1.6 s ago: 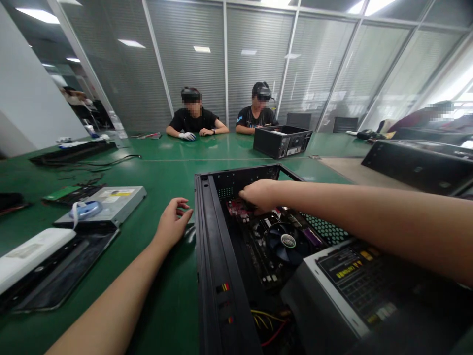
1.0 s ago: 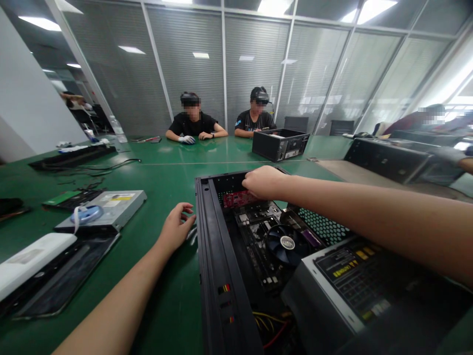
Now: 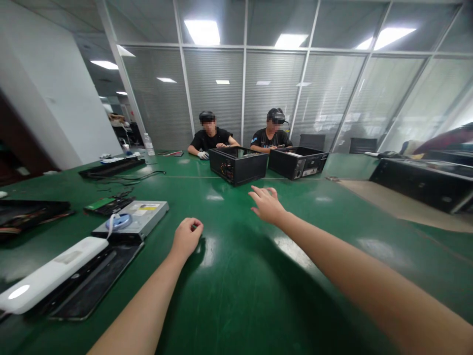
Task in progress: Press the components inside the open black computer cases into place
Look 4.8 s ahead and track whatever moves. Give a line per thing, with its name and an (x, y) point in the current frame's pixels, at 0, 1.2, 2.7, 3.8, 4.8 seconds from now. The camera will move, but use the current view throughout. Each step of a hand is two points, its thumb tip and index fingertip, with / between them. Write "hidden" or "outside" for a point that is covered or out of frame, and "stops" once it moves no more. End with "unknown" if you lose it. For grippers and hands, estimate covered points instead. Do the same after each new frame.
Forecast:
open black computer case: (238, 165) (224, 147) (224, 147) (224, 147) (294, 279)
left hand: (200, 225)/(200, 228) (207, 232)/(207, 235) (208, 233)/(207, 233) (190, 218)/(188, 217) (196, 218)/(196, 224)
right hand: (255, 206)/(250, 193) (301, 240)/(300, 229) (298, 244)/(295, 232) (290, 250)/(288, 227) (292, 262)/(301, 253)

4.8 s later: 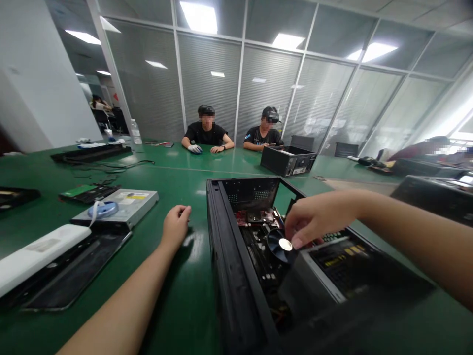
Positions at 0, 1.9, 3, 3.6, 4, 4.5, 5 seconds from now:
open black computer case: (288, 256) hidden (229, 136) stops
left hand: (189, 207)/(189, 213) (197, 208)/(199, 218) (189, 207)/(190, 212) (200, 213)/(197, 212) (202, 214)/(196, 209) stops

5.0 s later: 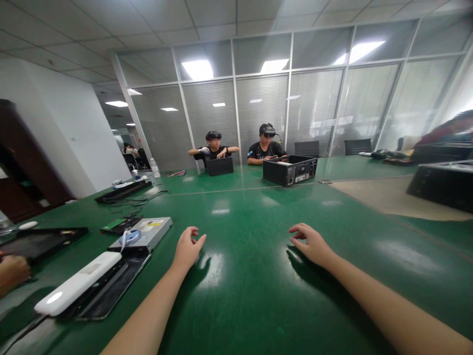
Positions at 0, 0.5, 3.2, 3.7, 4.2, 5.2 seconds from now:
open black computer case: (220, 166) (220, 166) (220, 166) (220, 166) (250, 242) (210, 174)
right hand: (293, 239)/(290, 233) (293, 239)/(290, 234) (258, 234)/(255, 229) (255, 246)/(255, 233) (264, 246)/(252, 229) (277, 240)/(276, 231)

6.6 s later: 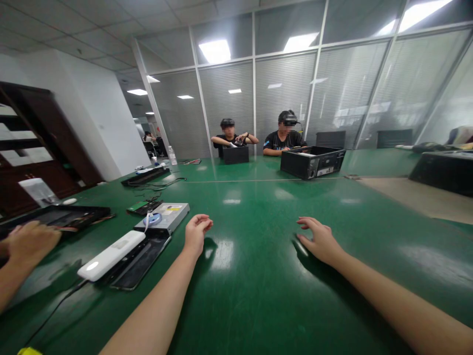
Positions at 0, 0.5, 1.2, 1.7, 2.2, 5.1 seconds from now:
open black computer case: (236, 155) (236, 155) (236, 155) (241, 201) (275, 252) (244, 156)
left hand: (210, 221)/(207, 218) (208, 218)/(205, 218) (195, 216)/(193, 214) (189, 218)/(188, 214) (199, 219)/(200, 218) (211, 222)/(213, 223)
right hand: (301, 235)/(298, 225) (301, 236)/(298, 225) (294, 236)/(290, 219) (240, 191)/(246, 183) (289, 248)/(293, 237) unknown

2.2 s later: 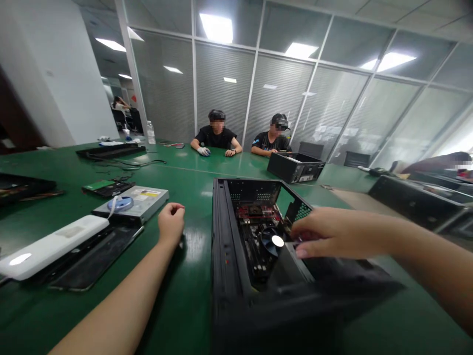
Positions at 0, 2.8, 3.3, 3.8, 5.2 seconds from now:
open black computer case: (285, 256) (241, 150) stops
left hand: (183, 211)/(184, 209) (197, 215)/(198, 216) (201, 217)/(198, 218) (209, 216)/(202, 215) (197, 217)/(197, 214)

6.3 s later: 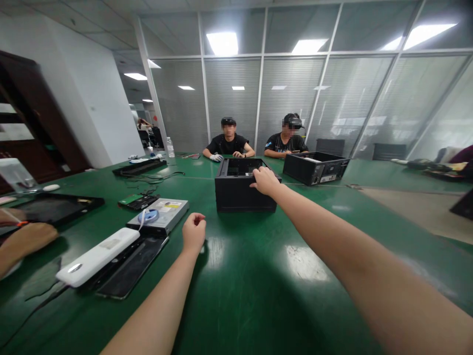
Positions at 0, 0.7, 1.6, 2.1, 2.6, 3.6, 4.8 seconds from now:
open black computer case: (245, 185) hidden (339, 298) (339, 298) (299, 251) (287, 150) (287, 150)
left hand: (203, 223)/(204, 220) (211, 223)/(211, 220) (223, 227)/(224, 224) (224, 228)/(225, 225) (210, 224)/(211, 222) (218, 228)/(219, 227) (226, 235)/(228, 233)

